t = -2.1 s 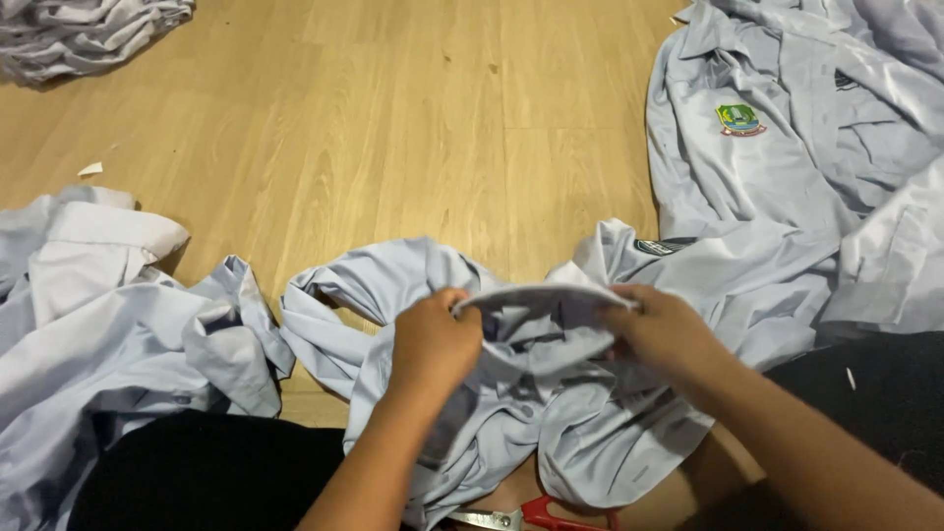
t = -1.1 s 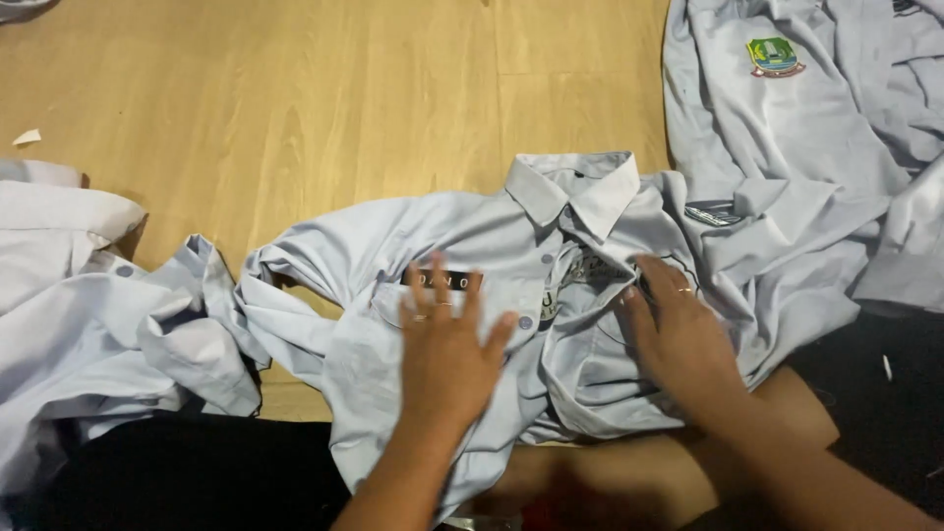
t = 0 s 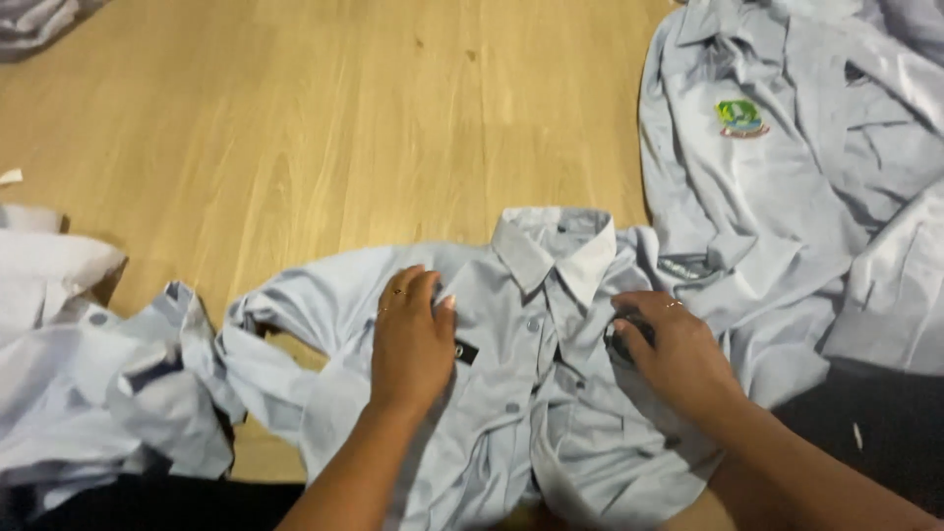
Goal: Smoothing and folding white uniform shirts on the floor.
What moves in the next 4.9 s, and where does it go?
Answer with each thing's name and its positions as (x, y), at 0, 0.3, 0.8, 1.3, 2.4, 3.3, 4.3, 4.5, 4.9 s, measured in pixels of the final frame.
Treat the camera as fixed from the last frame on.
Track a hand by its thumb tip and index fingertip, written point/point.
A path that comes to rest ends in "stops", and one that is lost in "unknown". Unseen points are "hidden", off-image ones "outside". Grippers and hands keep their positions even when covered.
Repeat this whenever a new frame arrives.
pale uniform shirt with DANO name tag: (531, 386) (532, 374) (534, 379) (534, 379) (479, 324) (491, 351) (495, 354) (488, 356) (470, 357)
left hand: (446, 302)/(440, 278) (434, 258)/(421, 249) (450, 291)/(438, 295) (442, 306)/(419, 317) (359, 254)/(285, 189) (490, 393)/(463, 360) (523, 434)/(502, 388) (515, 434)/(502, 382) (508, 439)/(497, 386)
right hand: (619, 322)/(615, 299) (638, 274)/(626, 245) (637, 284)/(644, 258) (638, 291)/(636, 282) (654, 224)/(670, 185) (585, 414)/(563, 370) (547, 429)/(524, 384) (538, 419)/(515, 375) (502, 353)/(496, 342)

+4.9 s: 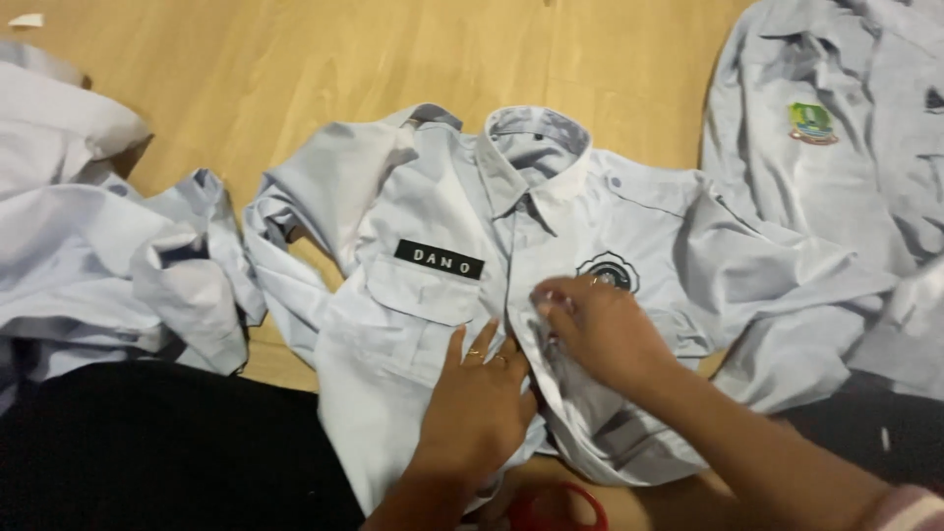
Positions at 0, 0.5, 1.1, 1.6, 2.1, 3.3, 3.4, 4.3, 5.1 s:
pale uniform shirt with DANO name tag: (509, 307) (515, 300) (535, 296) (550, 308) (548, 336) stops
left hand: (534, 393)/(528, 341) (526, 402)/(532, 339) (528, 330)/(531, 325) (567, 314)/(552, 330) (532, 365)/(508, 343) (543, 342)/(543, 353) (543, 343)/(545, 353) (553, 367)/(550, 376) (545, 354)/(550, 356)
right hand: (548, 307)/(539, 297) (518, 254)/(528, 244) (552, 271)/(556, 271) (566, 343)/(563, 328) (570, 375)/(574, 381) (573, 352)/(579, 342) (572, 359)/(574, 354) (561, 372)/(564, 398) (568, 368)/(559, 373)

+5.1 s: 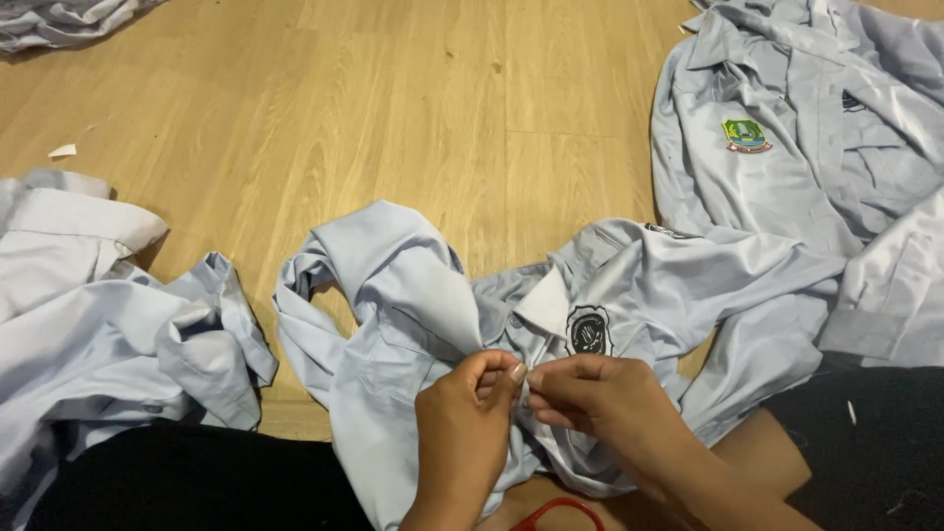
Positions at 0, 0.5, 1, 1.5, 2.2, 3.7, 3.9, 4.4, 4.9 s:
pale uniform shirt with DANO name tag: (516, 351) (515, 349) (513, 348) (513, 345) (520, 347) (518, 355) (521, 363) (517, 368) (525, 368)
left hand: (517, 368)/(523, 371) (512, 359)/(506, 379) (501, 362)/(482, 371) (545, 394)/(514, 375) (499, 385)/(505, 361) (450, 425)/(489, 381) (500, 419)/(481, 413) (442, 410)/(455, 396) (439, 424)/(458, 412)
right hand: (534, 377)/(529, 384) (523, 386)/(539, 396) (526, 373)/(534, 392) (535, 358)/(535, 368) (557, 395)/(561, 384) (571, 380)/(577, 396) (566, 394)/(580, 408) (574, 388)/(588, 421) (593, 378)/(608, 421)

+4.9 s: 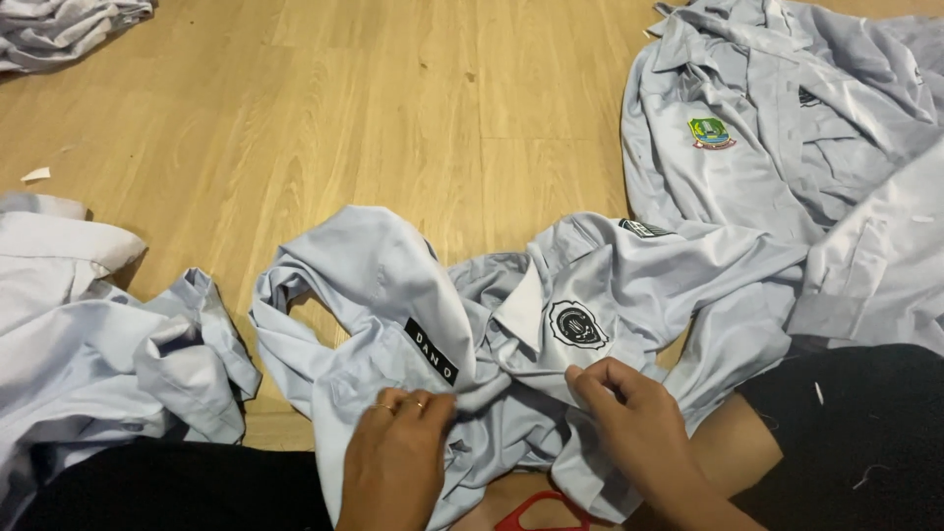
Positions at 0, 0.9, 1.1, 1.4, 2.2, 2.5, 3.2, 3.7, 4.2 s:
left hand: (423, 426)/(442, 414) (479, 483)/(490, 447) (477, 475)/(473, 456) (506, 451)/(492, 453) (517, 439)/(522, 427) (518, 441)/(516, 429) (517, 440)/(513, 434) (521, 435)/(518, 439) (517, 425)/(497, 414)
right hand: (569, 372)/(585, 412) (532, 467)/(525, 451) (536, 470)/(540, 461) (524, 458)/(554, 460) (524, 441)/(543, 454) (526, 434)/(530, 450) (534, 445)/(528, 455) (533, 432)/(535, 442) (515, 439)/(534, 454)

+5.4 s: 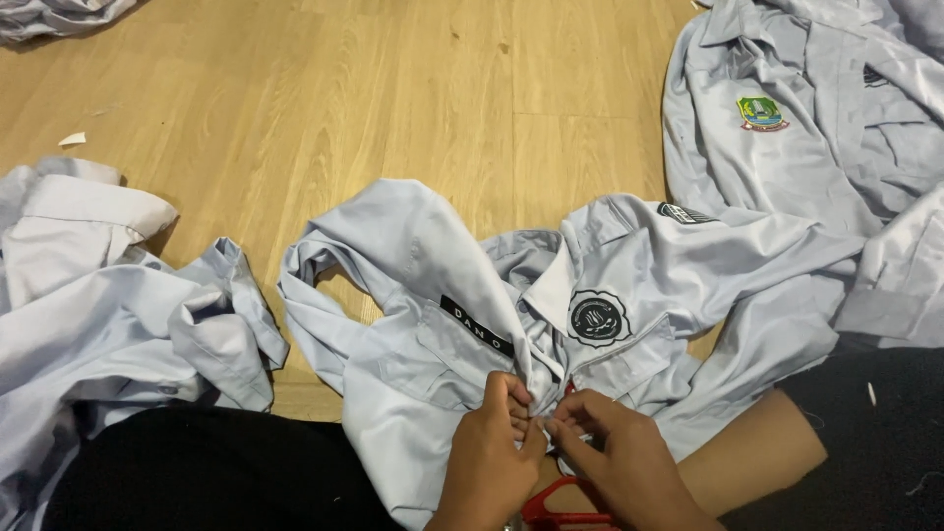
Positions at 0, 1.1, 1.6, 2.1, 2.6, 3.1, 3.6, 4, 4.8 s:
left hand: (539, 425)/(526, 406) (549, 418)/(531, 386) (530, 352)/(512, 342) (514, 388)/(475, 363) (496, 406)/(481, 406) (540, 452)/(542, 446) (537, 446)/(541, 444) (550, 435)/(539, 443) (545, 440)/(541, 441)
right hand: (553, 428)/(556, 427) (558, 409)/(561, 416) (561, 437)/(559, 413) (561, 433)/(578, 448) (557, 430)/(577, 439) (558, 446)/(579, 456) (553, 437)/(590, 456) (550, 437)/(581, 461) (561, 450)/(569, 455)

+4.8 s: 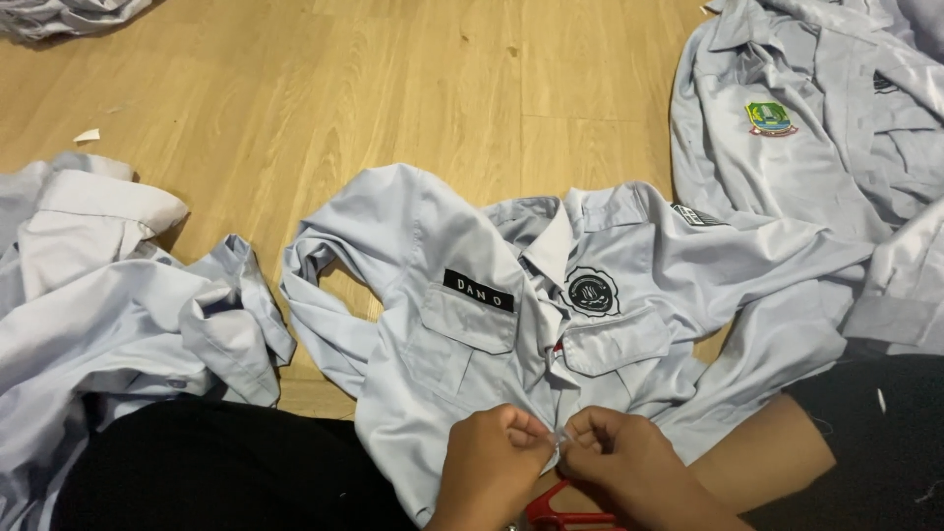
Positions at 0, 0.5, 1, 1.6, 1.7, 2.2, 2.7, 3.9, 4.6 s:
left hand: (551, 442)/(546, 443) (548, 439)/(546, 443) (548, 442)/(545, 448) (542, 433)/(546, 441) (545, 424)/(545, 438) (532, 417)/(529, 427) (549, 405)/(520, 406) (548, 420)/(529, 405) (552, 417)/(550, 393)
right hand: (566, 452)/(574, 457) (561, 453)/(564, 454) (562, 447)/(562, 453) (558, 445)/(568, 452) (557, 446)/(566, 452) (542, 438)/(559, 445) (552, 438)/(568, 434) (554, 424)/(565, 438) (570, 402)/(579, 418)

